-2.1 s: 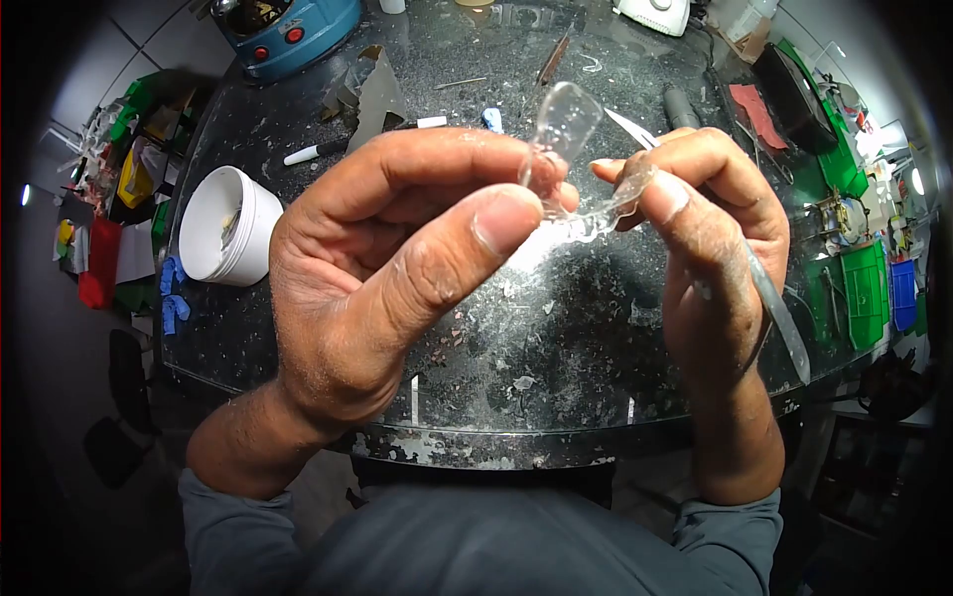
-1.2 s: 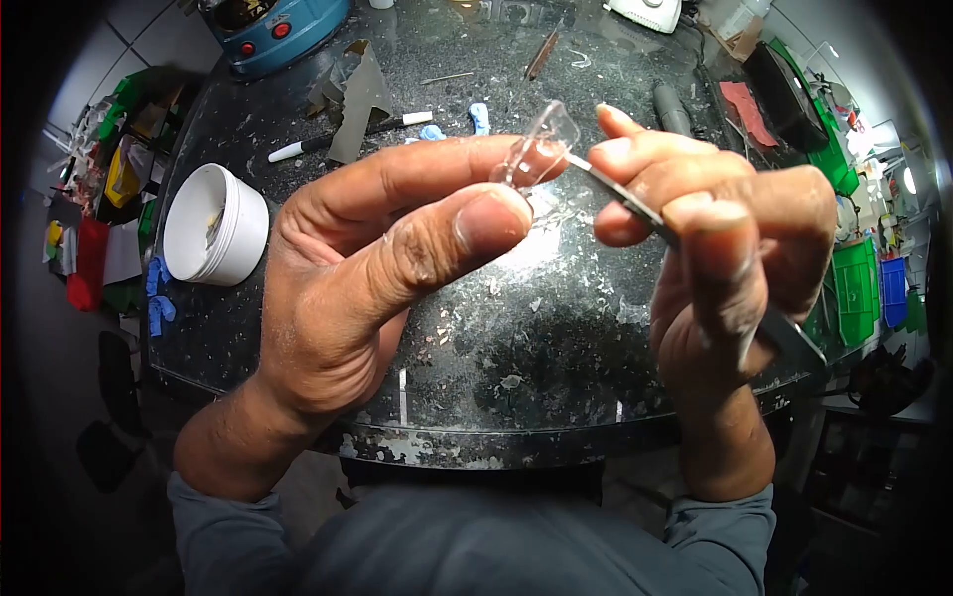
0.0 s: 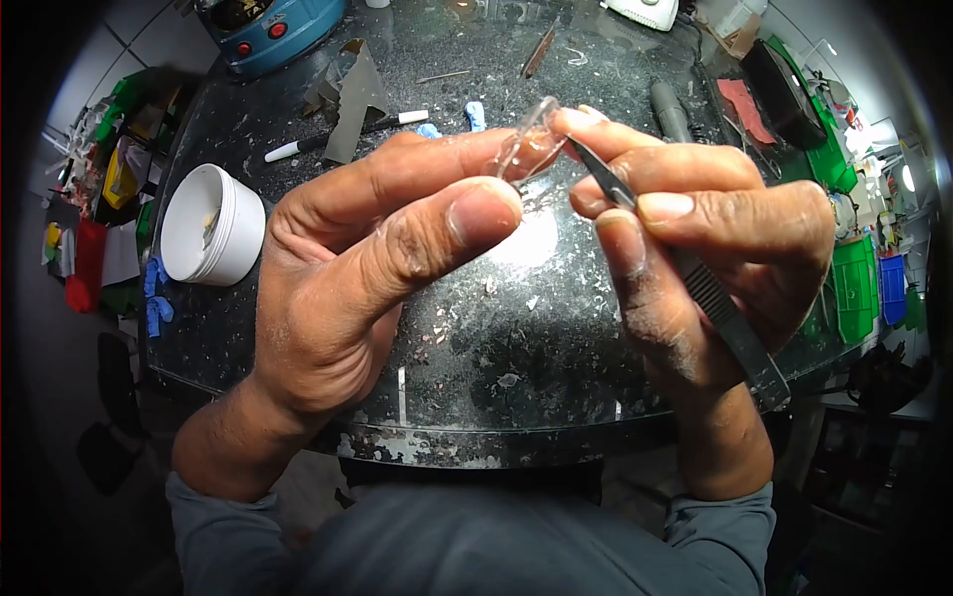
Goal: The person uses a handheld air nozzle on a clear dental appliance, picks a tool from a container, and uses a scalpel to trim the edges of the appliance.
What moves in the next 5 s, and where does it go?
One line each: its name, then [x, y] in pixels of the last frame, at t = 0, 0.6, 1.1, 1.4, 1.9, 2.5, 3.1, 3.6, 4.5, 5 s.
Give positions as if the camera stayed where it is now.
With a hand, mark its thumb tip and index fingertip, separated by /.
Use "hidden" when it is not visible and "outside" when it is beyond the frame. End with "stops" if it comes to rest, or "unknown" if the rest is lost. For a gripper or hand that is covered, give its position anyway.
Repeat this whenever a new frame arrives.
clear dental aligner: [529, 143] [524, 144] [524, 143] [524, 145] [526, 149] [522, 146] [523, 149] [524, 141] [501, 133] [513, 150]
metal scalpel: [682, 262] [677, 265] [684, 263] [685, 265] [684, 262] [683, 273] [678, 265] [674, 263] [601, 368] [710, 221]
left hand: [463, 229]/[513, 139] [467, 221]/[506, 139] [467, 221]/[508, 139] [466, 225]/[512, 143] [469, 229]/[508, 151] [479, 236]/[512, 151] [471, 235]/[512, 153] [457, 217]/[507, 142] [487, 200]/[490, 136] [429, 165]/[477, 96]
right hand: [599, 222]/[683, 200] [590, 230]/[669, 202] [603, 227]/[684, 204] [602, 224]/[681, 197] [598, 217]/[669, 198] [605, 221]/[680, 205] [601, 220]/[665, 204] [593, 219]/[658, 201] [489, 339]/[528, 299] [651, 131]/[597, 96]

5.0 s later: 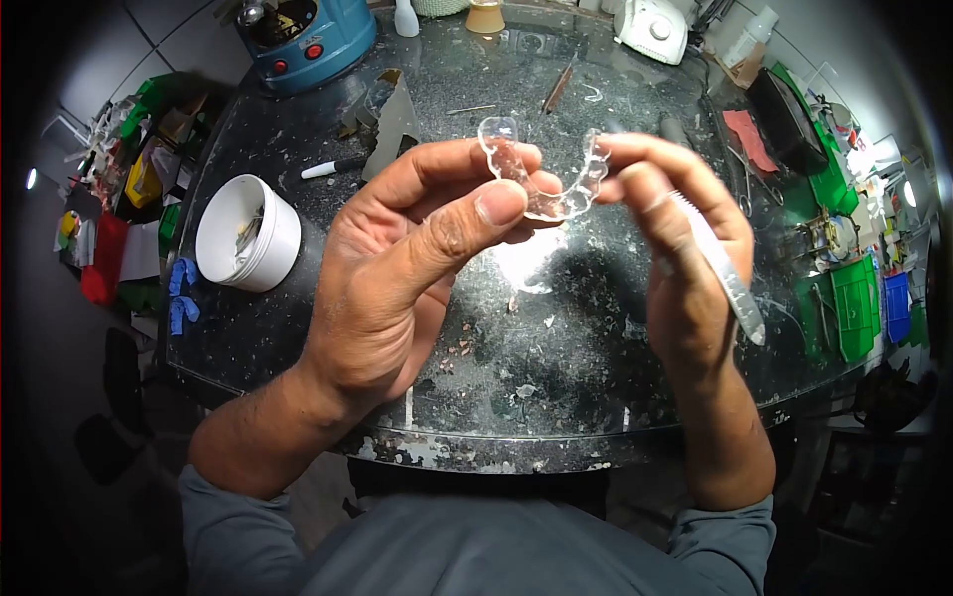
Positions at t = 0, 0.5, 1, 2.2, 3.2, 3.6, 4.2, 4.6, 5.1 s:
clear dental aligner: [545, 186] [559, 201] [561, 201] [582, 283] [529, 292] [540, 198] [563, 215] [568, 225] [567, 229]
metal scalpel: [704, 246] [695, 243] [697, 242] [671, 271] [653, 296] [662, 268] [684, 269] stops
left hand: [481, 196]/[516, 139] [462, 180]/[524, 143] [483, 196]/[525, 142] [536, 268]/[545, 219] [530, 244]/[542, 184] [465, 187]/[505, 142] [496, 215]/[514, 140] [486, 210]/[506, 151] [488, 204]/[508, 165]
right hand: [656, 173]/[613, 141] [622, 221]/[605, 185] [625, 222]/[611, 187] [588, 233]/[556, 249] [574, 235]/[564, 229] [565, 244]/[562, 218] [604, 211]/[573, 232] [610, 200]/[575, 245] [611, 199]/[574, 247]

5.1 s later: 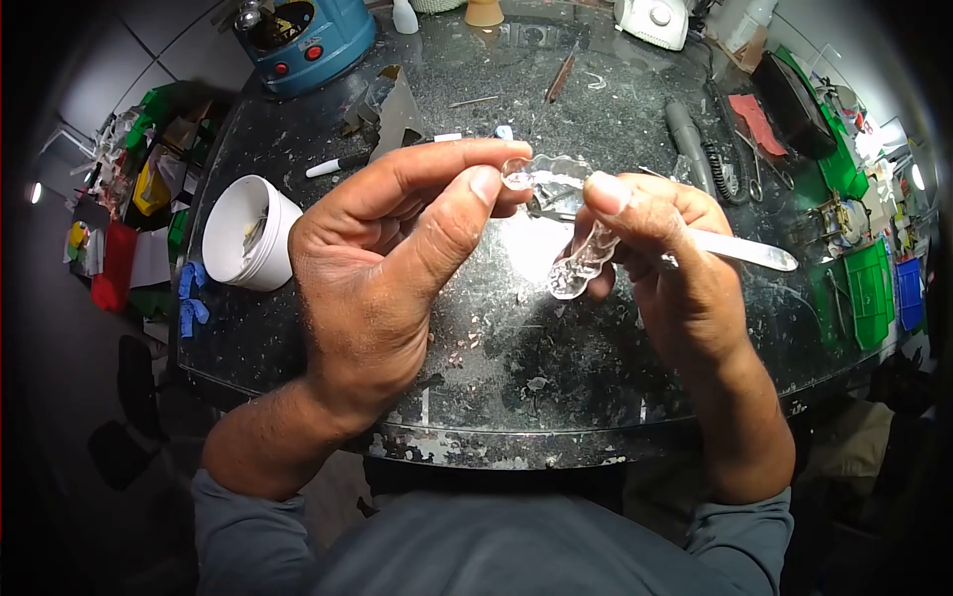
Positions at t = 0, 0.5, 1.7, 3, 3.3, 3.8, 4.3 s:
clear dental aligner: [570, 209] [557, 204] [533, 189] [518, 183] [538, 173] [553, 166] [553, 158]
metal scalpel: [692, 240] [694, 238] [688, 221] [654, 266] [678, 247] [694, 232] [717, 226]
left hand: [486, 185]/[507, 147] [483, 188]/[514, 178] [465, 161]/[493, 162] [516, 207]/[501, 123] [480, 184]/[495, 114] [500, 207]/[498, 137] [488, 202]/[492, 145]
right hand: [614, 176]/[580, 229] [610, 177]/[577, 200] [601, 189]/[563, 171] [563, 236]/[567, 185] [592, 207]/[603, 169] [603, 195]/[607, 145] [665, 200]/[679, 138]

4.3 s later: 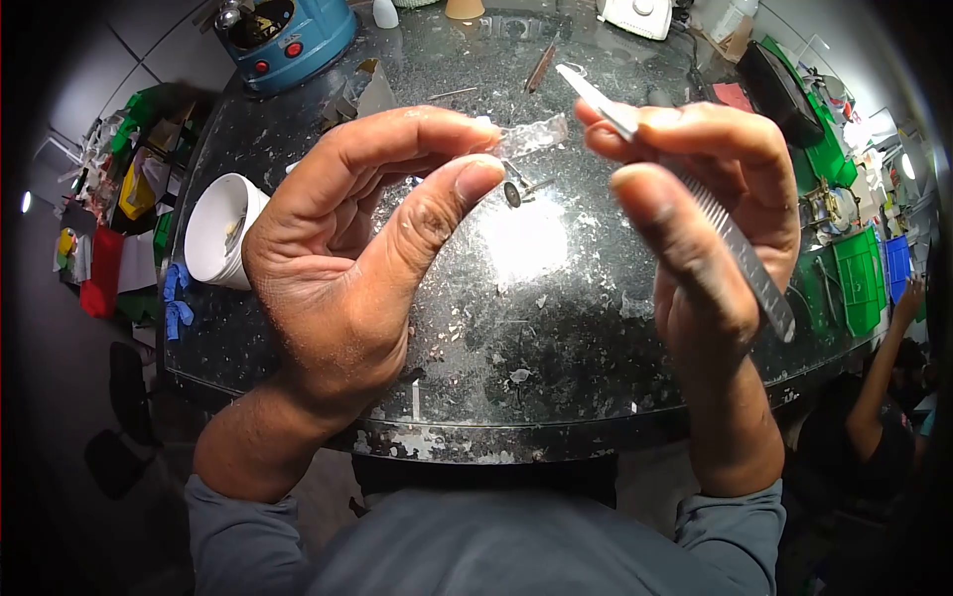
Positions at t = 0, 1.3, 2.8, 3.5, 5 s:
clear dental aligner: [529, 137] [515, 118] [500, 124] [498, 117] [540, 168]
metal scalpel: [703, 201] [659, 249] [648, 245] [641, 249] [682, 234]
left hand: [463, 184]/[466, 125] [450, 186]/[460, 138] [466, 190]/[464, 143] [459, 195]/[460, 146] [487, 207]/[490, 135]
right hand: [646, 176]/[660, 113] [595, 224]/[620, 195] [595, 221]/[617, 176] [591, 222]/[605, 191] [573, 196]/[574, 144]

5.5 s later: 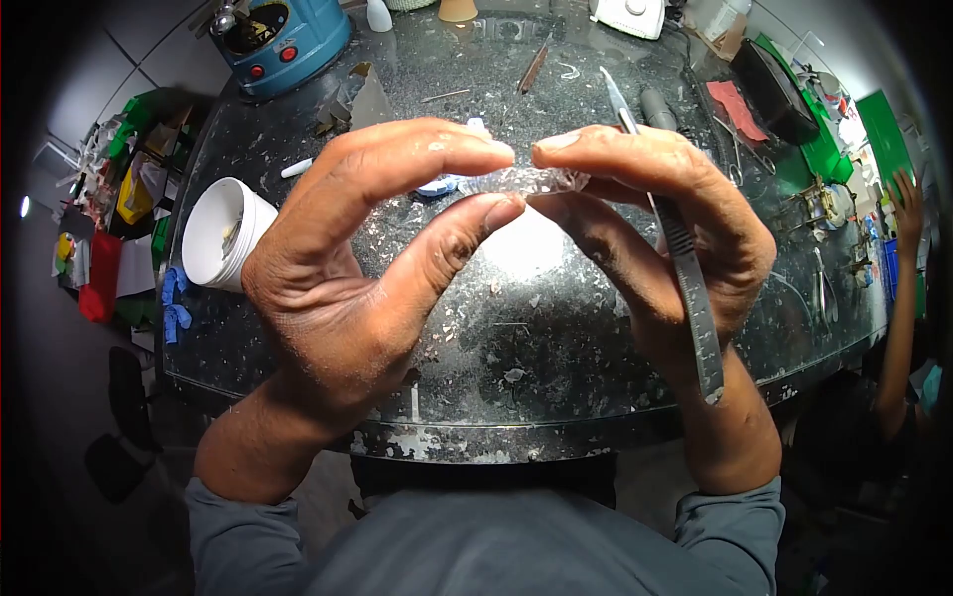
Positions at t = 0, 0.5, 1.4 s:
clear dental aligner: [524, 180] [529, 146] [525, 141]
left hand: [474, 216]/[482, 157] [461, 184]/[456, 112] [438, 126]/[483, 126]
right hand: [562, 206]/[577, 149] [572, 194]/[598, 134] [576, 196]/[603, 169]

